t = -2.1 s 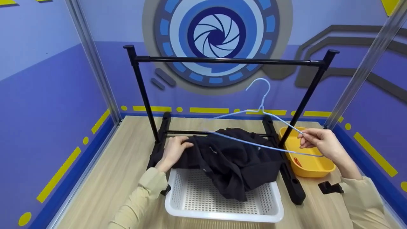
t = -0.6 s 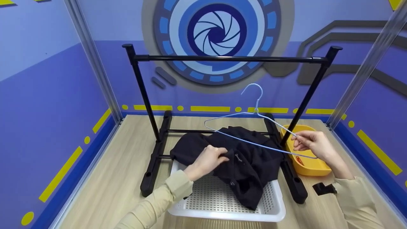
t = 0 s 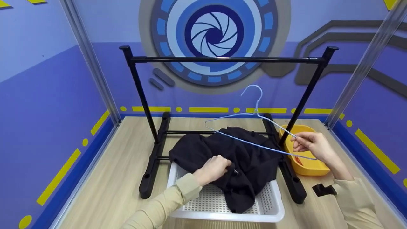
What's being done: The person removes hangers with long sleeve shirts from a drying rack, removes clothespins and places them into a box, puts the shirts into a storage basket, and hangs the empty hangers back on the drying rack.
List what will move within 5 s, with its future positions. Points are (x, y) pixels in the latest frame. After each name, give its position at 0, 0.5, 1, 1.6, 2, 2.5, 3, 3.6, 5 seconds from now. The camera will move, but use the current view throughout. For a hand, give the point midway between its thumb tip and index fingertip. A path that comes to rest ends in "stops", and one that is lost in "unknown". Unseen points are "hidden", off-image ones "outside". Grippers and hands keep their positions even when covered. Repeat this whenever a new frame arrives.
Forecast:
left hand: (228, 171) (232, 181) (223, 195) (226, 183) (221, 166) (198, 131) (162, 114) (146, 108) (150, 104)

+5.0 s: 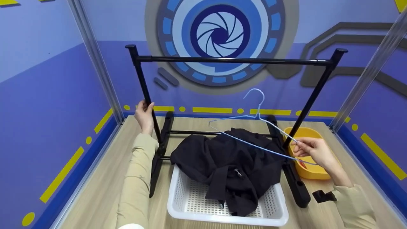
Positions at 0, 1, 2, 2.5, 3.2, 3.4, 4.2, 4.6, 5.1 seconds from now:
light blue wire hanger: (259, 130) (279, 96) (279, 104) (280, 104) (279, 105) (276, 105) stops
left hand: (155, 104) (155, 104) (155, 104) (155, 104) (155, 104) (155, 108) (183, 123) (199, 135) (202, 143)
right hand: (296, 145) (311, 119) (307, 124) (307, 122) (307, 120) (301, 124) (251, 147) (246, 152) (249, 150)

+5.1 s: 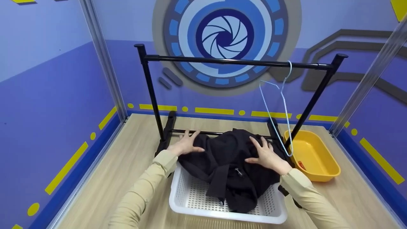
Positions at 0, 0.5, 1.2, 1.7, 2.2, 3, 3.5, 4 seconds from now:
black long sleeve shirt: (231, 163) (231, 163) (230, 163) (231, 161) (230, 160) (228, 155) (229, 152) (233, 146)
left hand: (204, 142) (200, 143) (192, 147) (192, 140) (197, 135) (206, 125) (217, 120) (224, 114)
right hand: (250, 150) (250, 151) (258, 153) (265, 148) (257, 142) (255, 138) (252, 133) (251, 124)

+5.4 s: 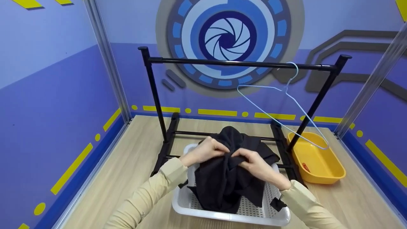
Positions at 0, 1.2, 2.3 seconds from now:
left hand: (231, 154) (228, 149) (226, 144)
right hand: (235, 161) (240, 159) (244, 148)

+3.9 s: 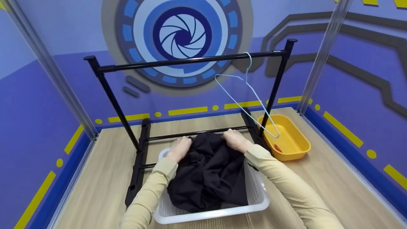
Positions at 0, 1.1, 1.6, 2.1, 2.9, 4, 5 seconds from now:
black long sleeve shirt: (209, 173) (206, 165) (206, 166) (205, 172) (207, 176) stops
left hand: (190, 146) (190, 133) (195, 132) (202, 148) (203, 175) (197, 174) (199, 142)
right hand: (230, 142) (220, 127) (222, 127) (222, 144) (218, 167) (218, 159) (233, 144)

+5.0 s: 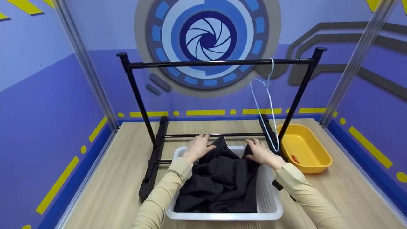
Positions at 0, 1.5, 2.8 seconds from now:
right hand: (249, 149) (262, 151) unknown

